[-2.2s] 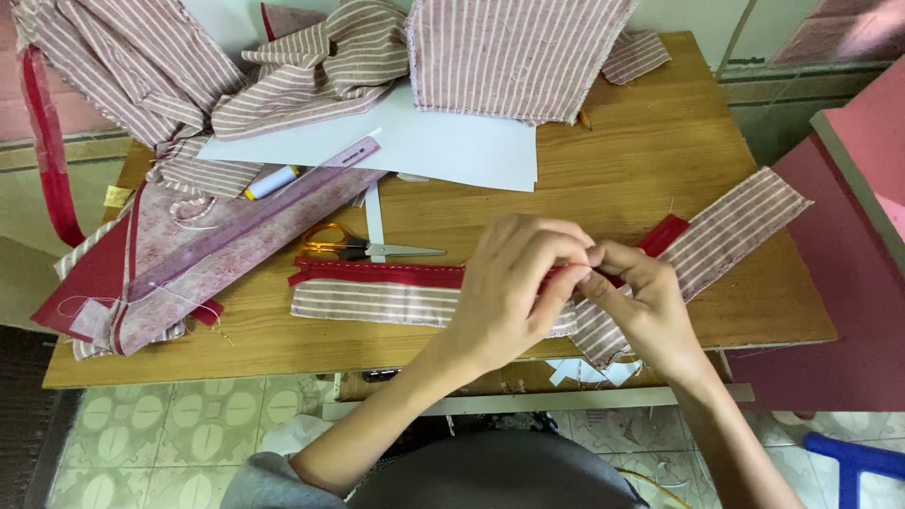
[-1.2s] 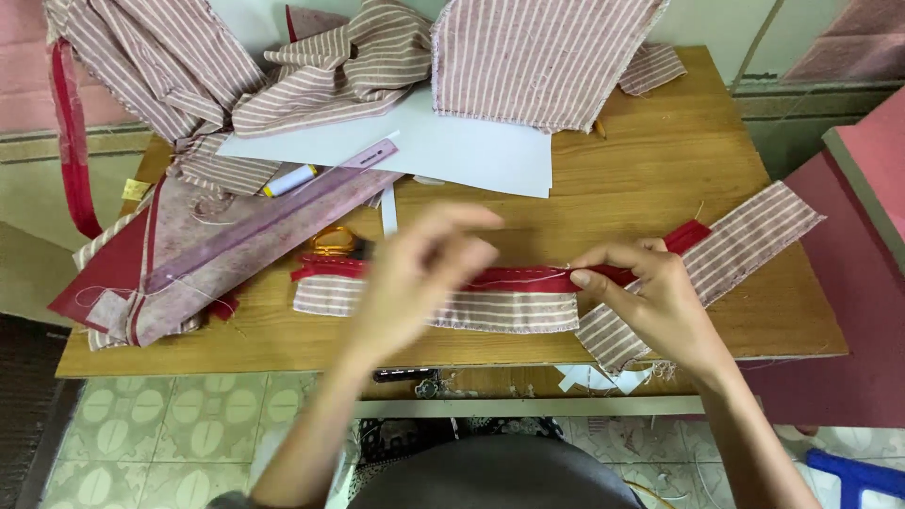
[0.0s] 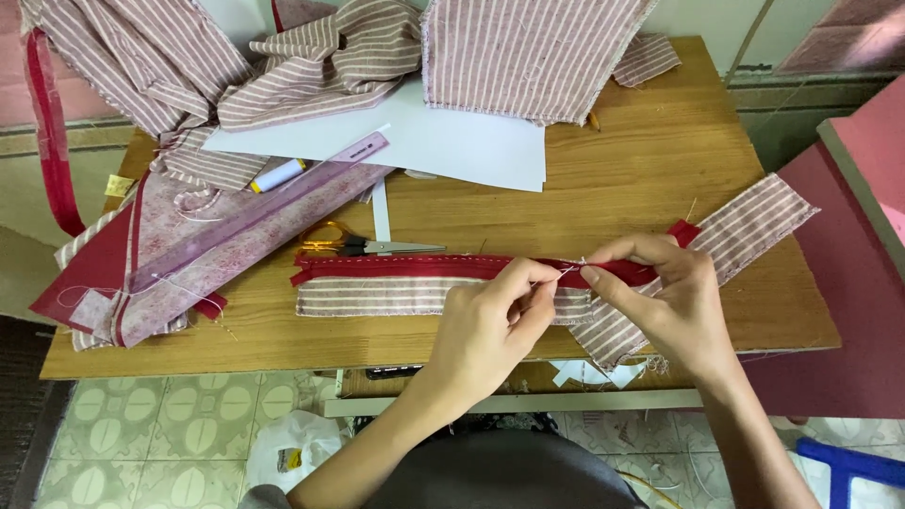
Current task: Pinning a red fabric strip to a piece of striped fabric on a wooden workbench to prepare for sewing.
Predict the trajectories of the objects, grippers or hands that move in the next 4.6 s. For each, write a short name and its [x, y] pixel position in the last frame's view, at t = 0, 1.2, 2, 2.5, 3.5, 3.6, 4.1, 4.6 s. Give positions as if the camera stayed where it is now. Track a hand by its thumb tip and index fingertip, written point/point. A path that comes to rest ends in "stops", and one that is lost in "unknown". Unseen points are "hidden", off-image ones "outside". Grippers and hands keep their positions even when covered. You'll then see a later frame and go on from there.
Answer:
striped fabric strip with red zipper tape: [436, 287] [414, 267] [476, 306] [524, 344] [559, 338] [559, 339] [555, 339] [544, 343]
sewing needle with white thread: [566, 270] [560, 277] [328, 94] [401, 145] [533, 240] [532, 240] [535, 242] [522, 243]
left hand: [550, 289]/[556, 287] [540, 250]/[544, 228] [329, 105]/[332, 105] [545, 271]/[537, 271] [521, 258]/[527, 252] [520, 256]/[529, 250] [520, 251]/[532, 244] [525, 235]/[523, 242]
right hand: [586, 278]/[584, 266] [580, 265]/[582, 265] [641, 276]/[624, 268] [575, 221]/[562, 217] [550, 238]/[547, 222] [552, 238]/[550, 223] [553, 239]/[549, 228] [520, 254]/[514, 252]

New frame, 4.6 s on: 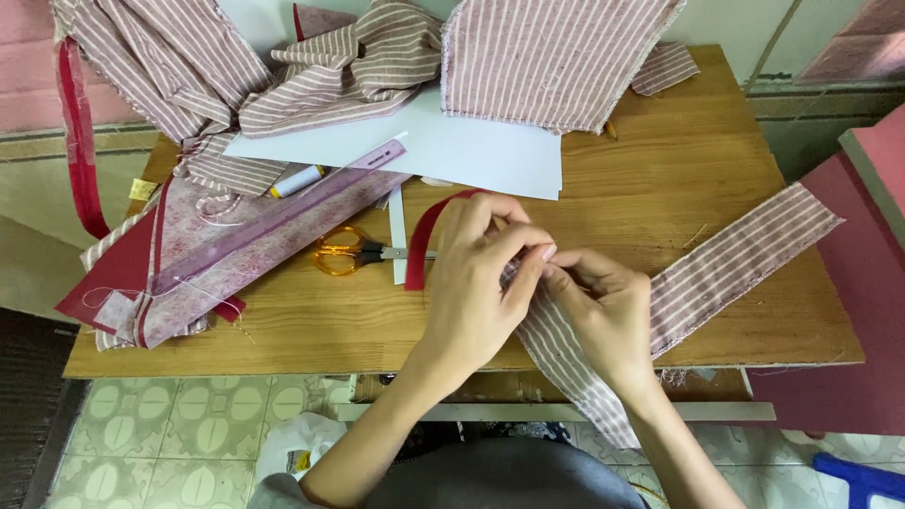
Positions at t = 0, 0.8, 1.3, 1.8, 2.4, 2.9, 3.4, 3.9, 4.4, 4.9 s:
sewing needle with white thread: [541, 252] [520, 253] [542, 262] [195, 137] [541, 251] [544, 252] [533, 253] [521, 255] [514, 268] [476, 248]
left hand: [544, 245]/[543, 251] [514, 253]/[530, 239] [532, 308]/[546, 314] [223, 164]/[237, 166] [525, 260]/[531, 260] [526, 259]/[534, 260] [537, 251]/[540, 250] [510, 253]/[519, 253] [512, 273]/[518, 248] [464, 262]/[466, 277]
right hand: [539, 263]/[532, 261] [554, 253]/[551, 246] [560, 248]/[557, 241] [565, 261]/[561, 255] [560, 250]/[553, 251] [558, 247]/[555, 247] [533, 270]/[524, 261] [545, 264]/[539, 254] [552, 263]/[547, 249] [525, 272]/[525, 260]

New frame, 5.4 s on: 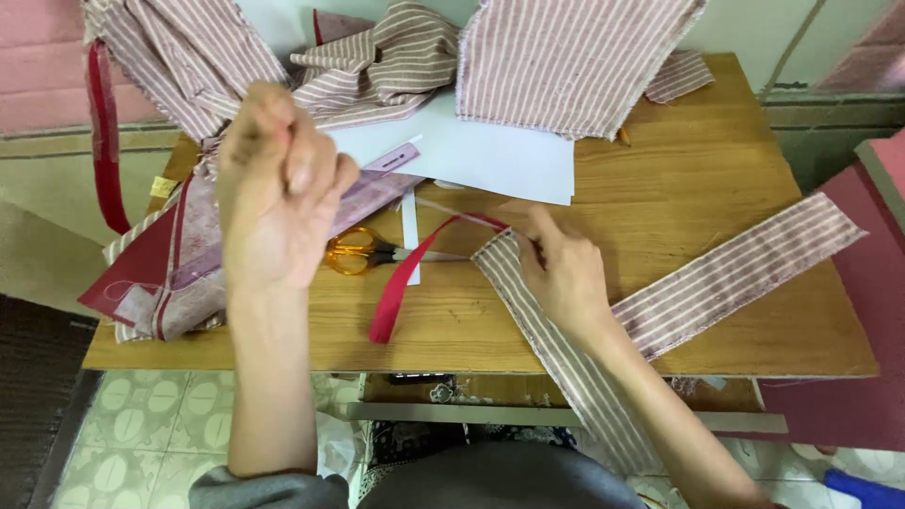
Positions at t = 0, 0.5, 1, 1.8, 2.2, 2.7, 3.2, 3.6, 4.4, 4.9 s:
striped fabric strip with red zipper tape: [559, 346] [536, 335] stops
orange-handled scissors: [379, 253] [379, 253] [379, 251] [452, 244] [306, 261] stops
white thread spool with yellow ends: [310, 180] [310, 180] [310, 180] [310, 180] [310, 180] [310, 180] [310, 180] [323, 171] [259, 196] [269, 201]
sewing needle with white thread: [269, 92] [469, 114] [547, 122] [522, 120] [397, 170] [230, 238] [205, 261] [225, 260] [251, 218] [274, 219]
left hand: [285, 123]/[288, 129] [353, 260]/[362, 252] [382, 298]/[374, 274] [430, 282]/[429, 274] [395, 189]/[460, 203] [217, 236]/[231, 241] [184, 257]/[188, 247] [225, 265]/[259, 245] [258, 229]/[268, 233] [271, 224]/[287, 226]
right hand: [527, 238]/[520, 228] [529, 158]/[523, 189] [545, 123]/[543, 129] [521, 118]/[525, 137] [444, 174]/[422, 208] [339, 248]/[352, 272] [305, 289]/[333, 291] [318, 184]/[311, 169] [245, 174]/[228, 178] [267, 177]/[248, 190]

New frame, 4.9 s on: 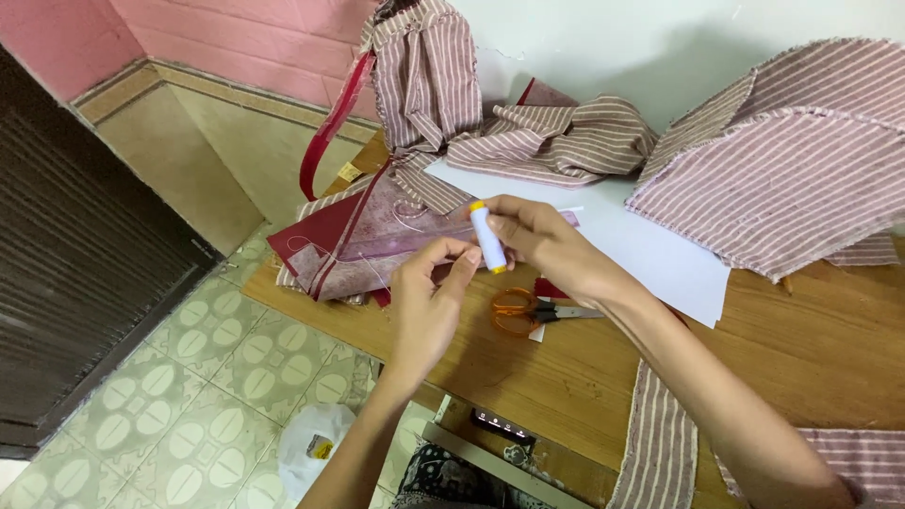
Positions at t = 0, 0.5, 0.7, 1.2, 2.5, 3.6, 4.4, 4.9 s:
striped fabric strip with red zipper tape: [658, 445] [658, 445] [658, 445] [658, 445] [670, 457] [700, 415] [718, 402] [763, 397]
white thread spool with yellow ends: [488, 236] [511, 238] [520, 243] [580, 279] [851, 264] stops
sewing needle with white thread: [477, 249] [499, 255] [511, 260] hidden hidden hidden hidden hidden
left hand: [473, 253]/[483, 258] [497, 268]/[500, 287] [508, 274]/[511, 288] [535, 289]/[533, 265] [667, 378]/[667, 355] [693, 336]/[692, 382] [742, 337]/[730, 389] [682, 427]/[671, 406]
right hand: [493, 216]/[464, 217] [523, 222]/[487, 217] [529, 227]/[485, 220] [576, 286]/[580, 259] [690, 412]/[695, 387] [731, 397]/[710, 342] [792, 371]/[788, 365] [874, 335]/outside

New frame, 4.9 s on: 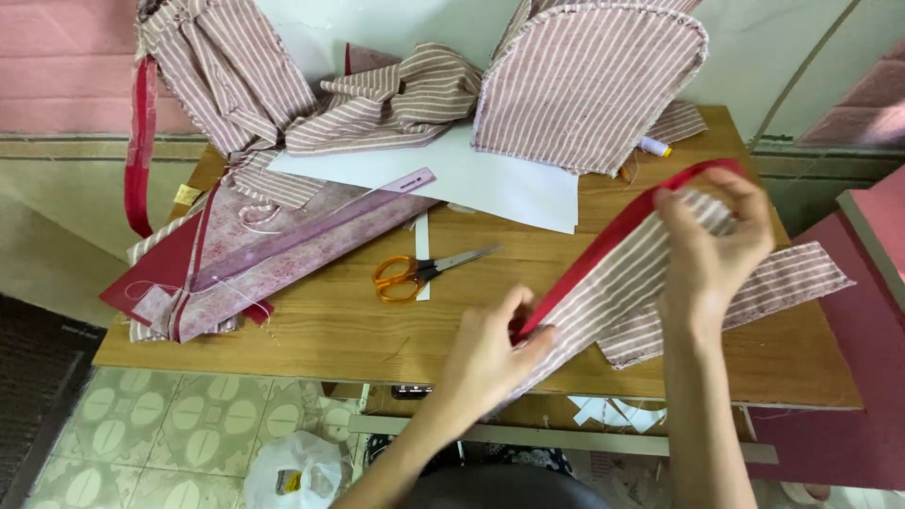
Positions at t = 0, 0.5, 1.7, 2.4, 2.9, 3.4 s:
striped fabric strip with red zipper tape: [605, 283] [612, 298] [532, 283] [537, 290] [604, 276] [604, 276]
plain striped fabric strip: [735, 298] [735, 298] [735, 298] [776, 271] [556, 258] [529, 294]
left hand: [550, 333]/[538, 318] [509, 349]/[507, 334] [397, 290]/[417, 271] [429, 330]/[438, 320] [480, 267]/[488, 271] [486, 338]/[472, 283]
right hand: [662, 199]/[705, 171] [725, 198]/[777, 191] outside/[882, 217] [894, 222]/[854, 190] [645, 215]/[666, 197] [614, 312]/[568, 251]

